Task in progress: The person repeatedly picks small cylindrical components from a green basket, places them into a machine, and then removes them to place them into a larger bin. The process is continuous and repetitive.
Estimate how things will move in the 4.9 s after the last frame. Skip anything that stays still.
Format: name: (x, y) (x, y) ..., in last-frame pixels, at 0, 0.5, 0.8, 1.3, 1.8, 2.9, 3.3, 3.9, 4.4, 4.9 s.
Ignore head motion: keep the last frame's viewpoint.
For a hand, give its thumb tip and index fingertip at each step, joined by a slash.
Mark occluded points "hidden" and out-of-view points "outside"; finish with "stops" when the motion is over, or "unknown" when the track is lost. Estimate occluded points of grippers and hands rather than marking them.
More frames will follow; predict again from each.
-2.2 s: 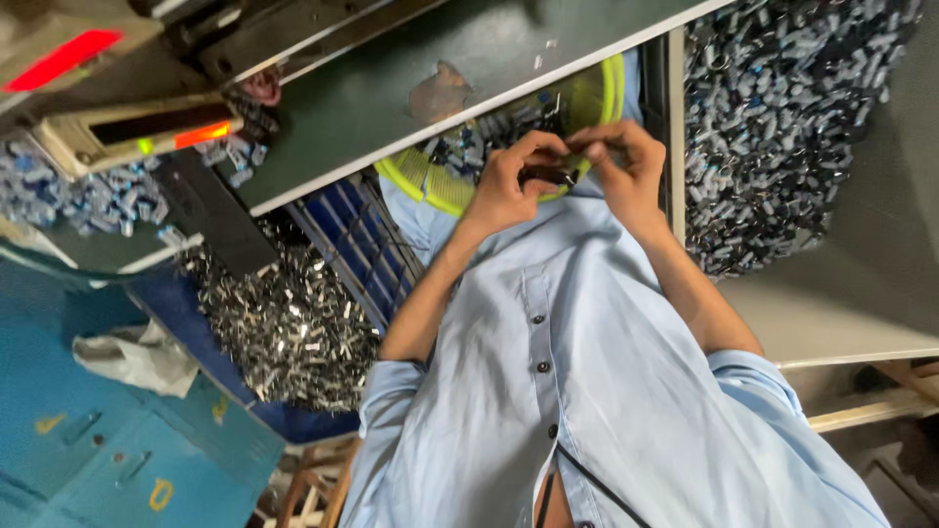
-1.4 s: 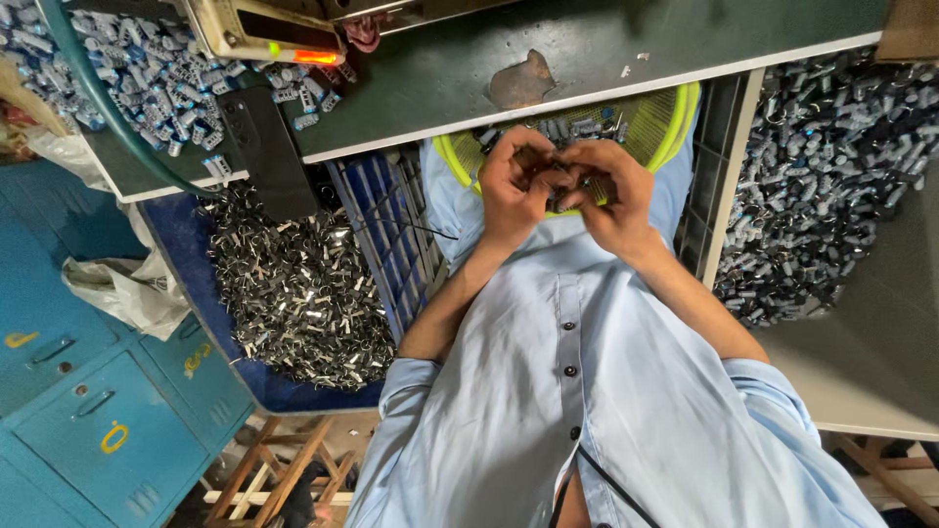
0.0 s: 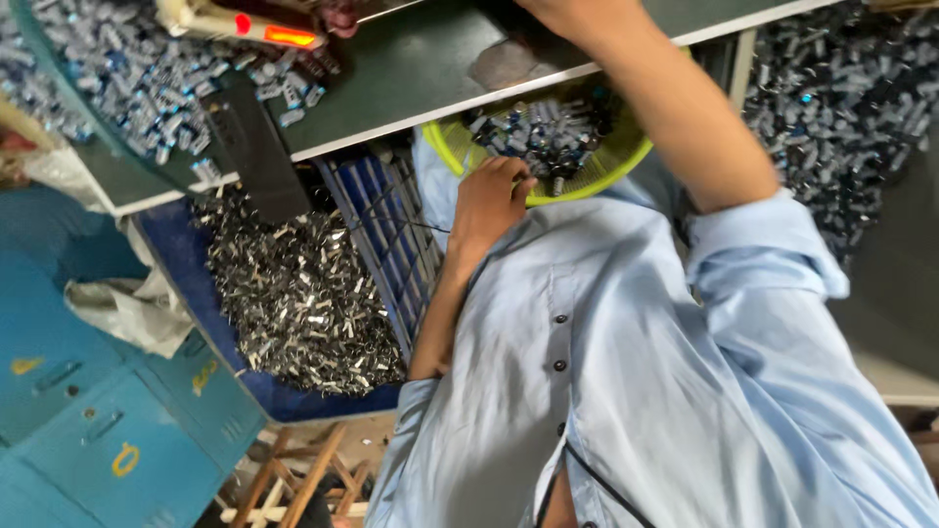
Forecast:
small gray cylindrical component: hidden hidden hidden (541, 156) (550, 158) outside hidden hidden hidden hidden
small gray cylindrical component: hidden hidden hidden hidden hidden (470, 206) (478, 182) (514, 153) (543, 78) hidden
left hand: (533, 181)/(525, 175) (577, 148)/(586, 137) (568, 155)/(574, 135) (520, 187)/(537, 173) (503, 162)/(521, 150) (437, 190)/(474, 192) (453, 187)/(455, 182) (492, 172)/(486, 163) (373, 245)/(402, 237) (527, 166)/(528, 158)

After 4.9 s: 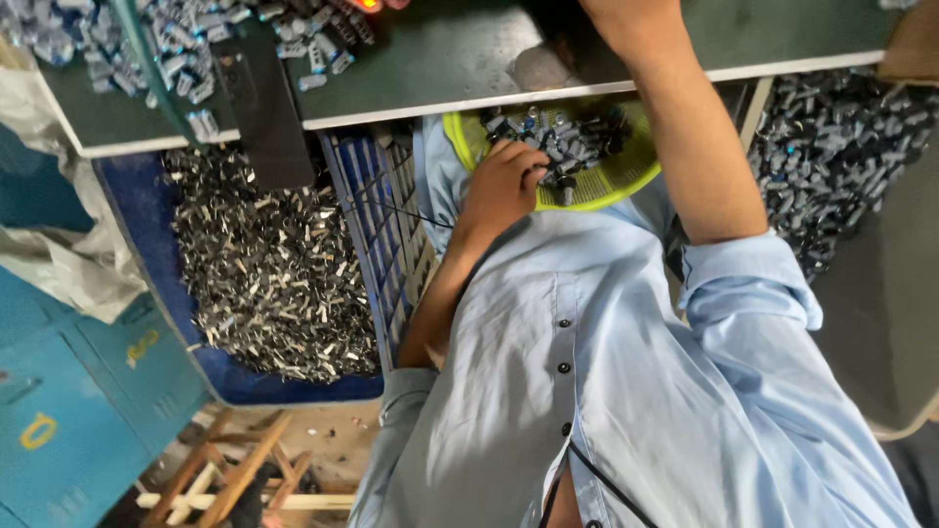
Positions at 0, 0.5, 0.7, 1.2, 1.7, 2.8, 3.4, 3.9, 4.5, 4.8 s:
small gray cylindrical component: hidden hidden hidden (583, 154) (587, 166) (613, 154) (661, 158) (528, 1) hidden hidden
left hand: (540, 171)/(543, 163) (608, 150)/(626, 117) (594, 141)/(595, 121) (584, 151)/(573, 125) (583, 178)/(575, 169) (408, 256)/(420, 247) (587, 181)/(582, 160) (574, 168)/(585, 149) (483, 143)/(478, 119) (508, 130)/(464, 63)

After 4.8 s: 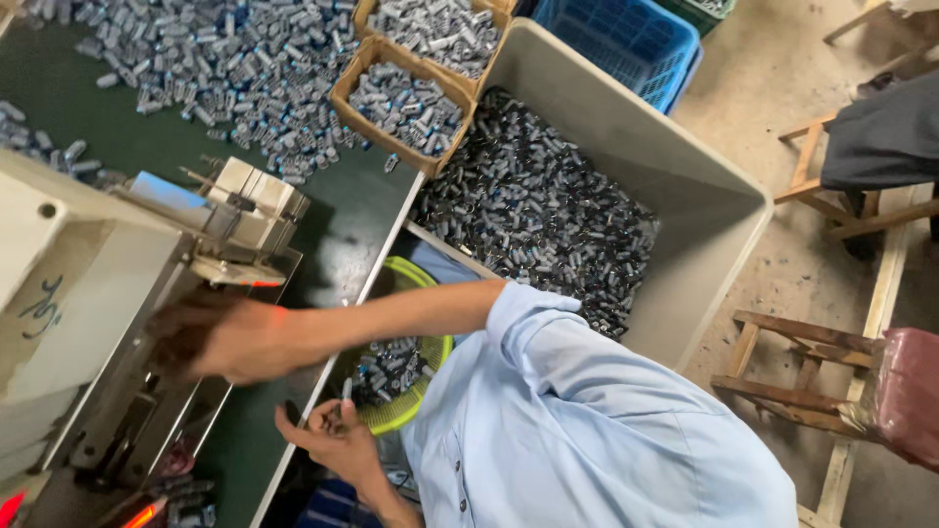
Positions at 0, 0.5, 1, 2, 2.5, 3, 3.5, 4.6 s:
left hand: (348, 397)/(281, 409) (354, 413)/(287, 402) (343, 415)/(308, 416) (405, 397)/(378, 385) (397, 392)/(386, 380) (382, 398)/(373, 395) (382, 397)/(369, 380) (356, 388)/(349, 395)
right hand: (229, 373)/(179, 382) (347, 383)/(326, 358) (339, 418)/(331, 412) (181, 404)/(126, 402) (165, 389)/(120, 383) (404, 380)/(384, 367) (425, 402)/(395, 392) (359, 387)/(365, 371)

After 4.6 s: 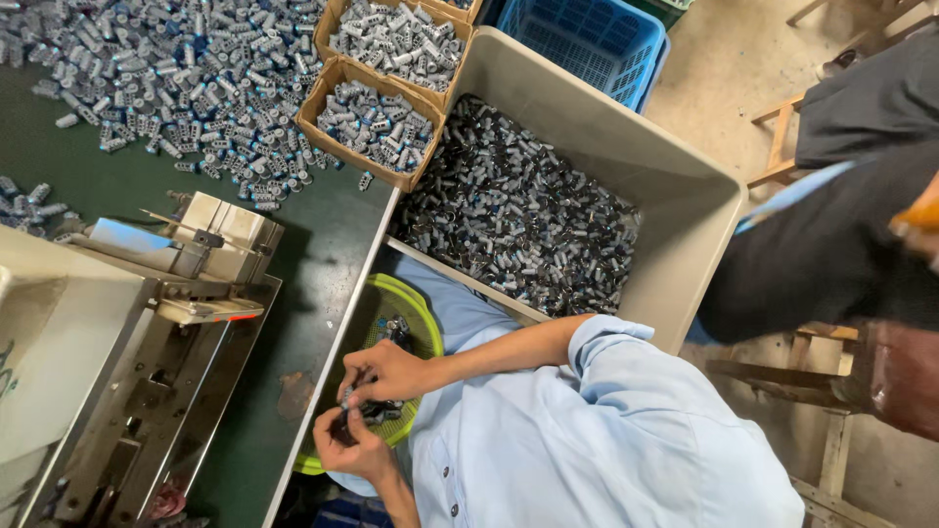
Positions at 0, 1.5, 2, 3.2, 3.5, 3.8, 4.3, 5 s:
left hand: (350, 404)/(343, 411) (320, 451)/(333, 444) (340, 430)/(331, 430) (379, 453)/(366, 448) (384, 423)/(358, 416) (381, 423)/(358, 413) (369, 418)/(360, 411) (359, 423)/(349, 429)
right hand: (352, 402)/(357, 386) (284, 439)/(263, 451) (343, 424)/(331, 421) (122, 439)/(69, 436) (131, 442)/(75, 433) (314, 427)/(302, 430) (377, 413)/(356, 406) (355, 415)/(355, 398)

